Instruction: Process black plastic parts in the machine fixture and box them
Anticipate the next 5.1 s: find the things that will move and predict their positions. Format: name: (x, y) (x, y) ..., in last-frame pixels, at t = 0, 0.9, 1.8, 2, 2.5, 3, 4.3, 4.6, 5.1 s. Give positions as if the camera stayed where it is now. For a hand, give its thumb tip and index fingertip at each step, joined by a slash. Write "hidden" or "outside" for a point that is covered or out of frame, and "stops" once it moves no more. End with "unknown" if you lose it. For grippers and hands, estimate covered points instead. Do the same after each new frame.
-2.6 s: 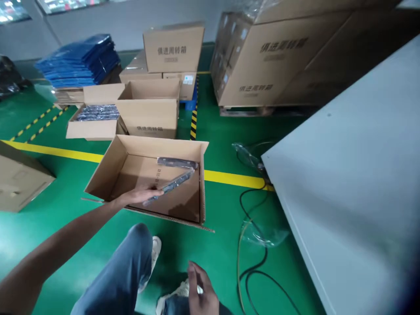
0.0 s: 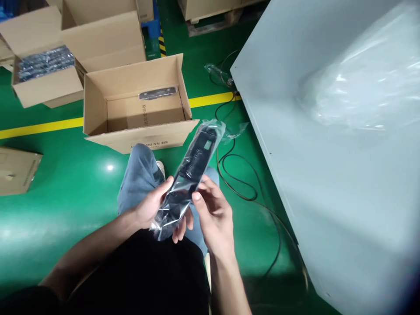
long black plastic part: (188, 179) (174, 153) (210, 177) (197, 189) (202, 197) (194, 195) (182, 159) (177, 158) (174, 155)
clear plastic bag: (190, 174) (175, 149) (214, 173) (200, 184) (210, 193) (212, 191) (192, 159) (187, 159) (184, 154)
left hand: (173, 173)/(190, 221) (167, 167)/(184, 182) (189, 204)/(177, 196) (188, 187)/(192, 197) (186, 213)/(190, 197) (185, 204)/(189, 205) (171, 171)/(171, 178) (169, 169)/(168, 176) (167, 168)/(165, 173)
right hand: (192, 191)/(198, 173) (178, 203)/(178, 203) (205, 190)/(197, 180) (201, 191)/(192, 180) (263, 177)/(258, 185) (272, 182)/(265, 189) (181, 198)/(185, 192) (183, 200)/(186, 188) (181, 198)/(184, 192)

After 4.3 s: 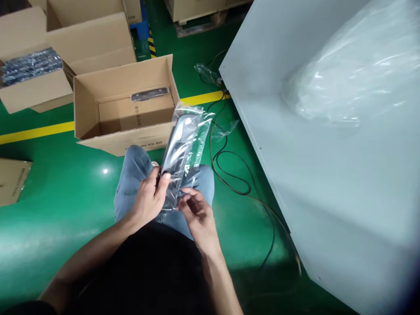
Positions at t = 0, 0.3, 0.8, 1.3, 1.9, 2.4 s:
long black plastic part: (176, 157) (171, 157) (168, 155) (172, 182) (170, 186) (168, 182)
clear plastic bag: (186, 157) (181, 157) (178, 153) (188, 182) (192, 195) (190, 192)
left hand: (166, 170)/(166, 178) (164, 169)/(164, 175) (162, 168)/(160, 173) (166, 176)/(175, 187) (184, 194)/(178, 186) (168, 186)/(171, 175)
right hand: (177, 197)/(180, 190) (179, 198)/(181, 186) (177, 196)/(179, 190) (196, 182)/(192, 169) (218, 178)/(204, 173) (218, 173)/(210, 165)

